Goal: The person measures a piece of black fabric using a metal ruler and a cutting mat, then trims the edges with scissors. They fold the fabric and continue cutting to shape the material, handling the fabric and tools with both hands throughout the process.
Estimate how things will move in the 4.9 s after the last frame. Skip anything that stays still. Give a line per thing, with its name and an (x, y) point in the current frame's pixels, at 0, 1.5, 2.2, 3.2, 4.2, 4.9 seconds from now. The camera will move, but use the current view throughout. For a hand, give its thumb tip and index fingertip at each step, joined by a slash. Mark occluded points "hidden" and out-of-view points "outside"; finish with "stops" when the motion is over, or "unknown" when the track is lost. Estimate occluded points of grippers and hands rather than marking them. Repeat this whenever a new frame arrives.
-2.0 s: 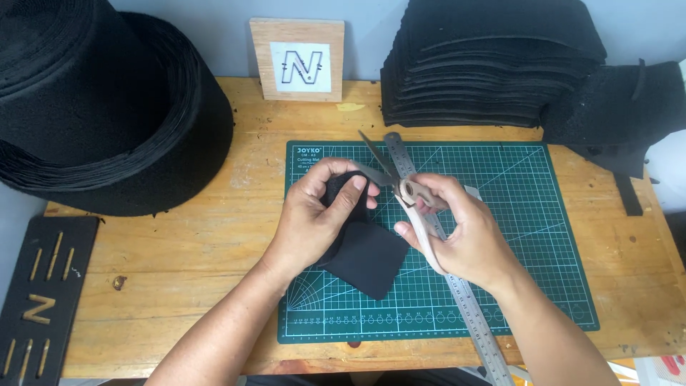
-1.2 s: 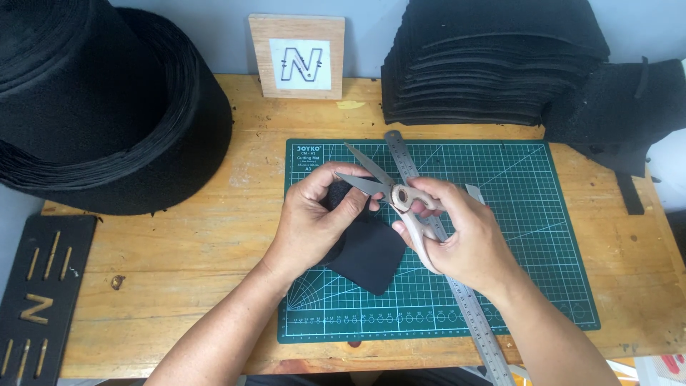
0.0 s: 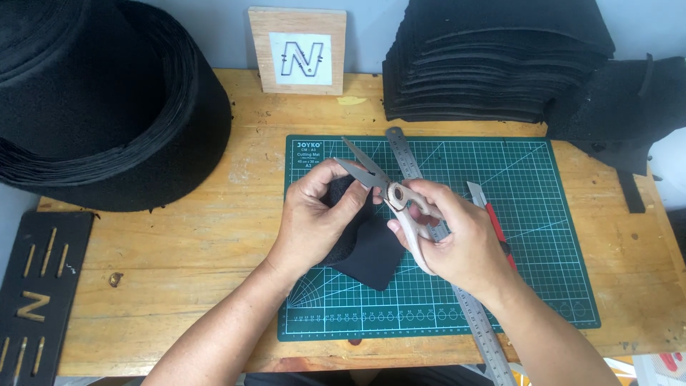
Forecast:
black rectangular fabric piece: (359, 233) (361, 233) (362, 234) (374, 221) (404, 220) (363, 189)
beige-handled scissors: (400, 202) (400, 203) (400, 204) (440, 185) (534, 167) (544, 194)
left hand: (369, 182)/(374, 173) (374, 185)/(378, 175) (374, 185)/(377, 177) (366, 169)/(366, 148) (380, 191)/(378, 177) (327, 153)/(325, 150)
right hand: (394, 226)/(401, 183) (391, 234)/(396, 192) (388, 238)/(395, 193) (409, 220)/(417, 174) (446, 193)/(476, 150) (523, 210)/(545, 207)

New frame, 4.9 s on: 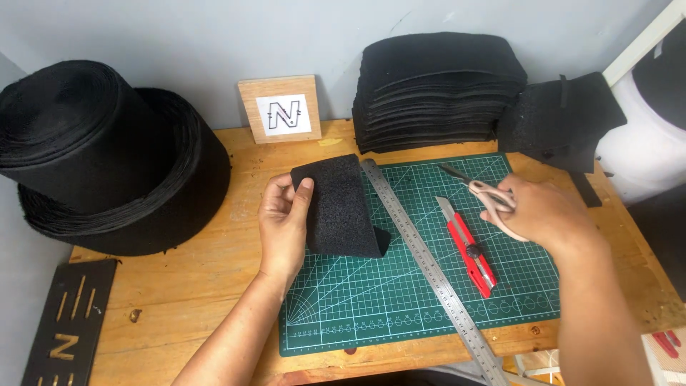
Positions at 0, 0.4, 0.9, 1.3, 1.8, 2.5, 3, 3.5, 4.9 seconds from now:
black rectangular fabric piece: (339, 209) (334, 208) (331, 198) (364, 193) (369, 201) (367, 191) (370, 190) (371, 191) (363, 183)
beige-handled scissors: (483, 195) (486, 209) (508, 228) stops
left hand: (305, 184)/(304, 181) (300, 182)/(300, 180) (289, 178)/(286, 172) (293, 193)/(278, 185) (302, 199)/(298, 192) (290, 193)/(292, 187) (293, 194)/(296, 189) (295, 195)/(298, 190) (289, 197)/(286, 181)
right hand: (479, 213)/(499, 208) (500, 234)/(497, 211) (378, 252)/(371, 237) (425, 182)/(427, 165) (418, 201)/(420, 175) (437, 180)/(451, 162) (449, 180)/(466, 169) (454, 177)/(464, 174) (444, 187)/(450, 174)

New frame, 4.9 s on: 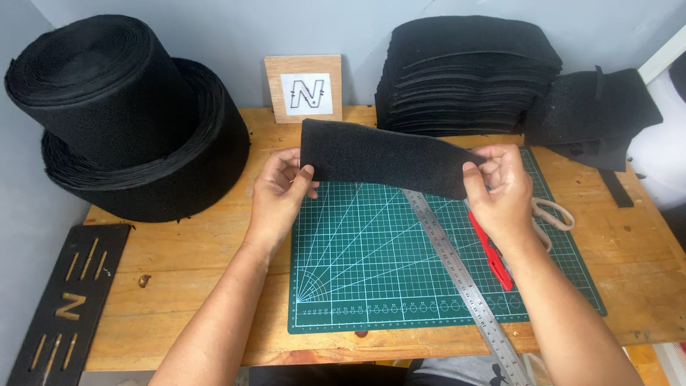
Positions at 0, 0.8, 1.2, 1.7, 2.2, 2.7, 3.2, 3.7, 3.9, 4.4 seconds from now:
black rectangular fabric piece: (386, 159) (357, 162) (349, 169) (378, 164) (371, 151) (380, 150) (385, 149) (386, 149) stops
left hand: (310, 168)/(307, 152) (307, 164)/(317, 171) (320, 175)/(318, 171) (309, 163)/(310, 159) (304, 161)/(304, 156) (304, 163)/(311, 161) (308, 166)/(316, 165) stops
right hand: (470, 167)/(477, 154) (440, 191)/(444, 175) (424, 209)/(416, 189) (458, 168)/(462, 144) (445, 177)/(444, 167) (462, 166)/(455, 159) (466, 162)/(459, 157) (471, 165)/(466, 156) (471, 165)/(467, 155) (469, 162)/(473, 146)

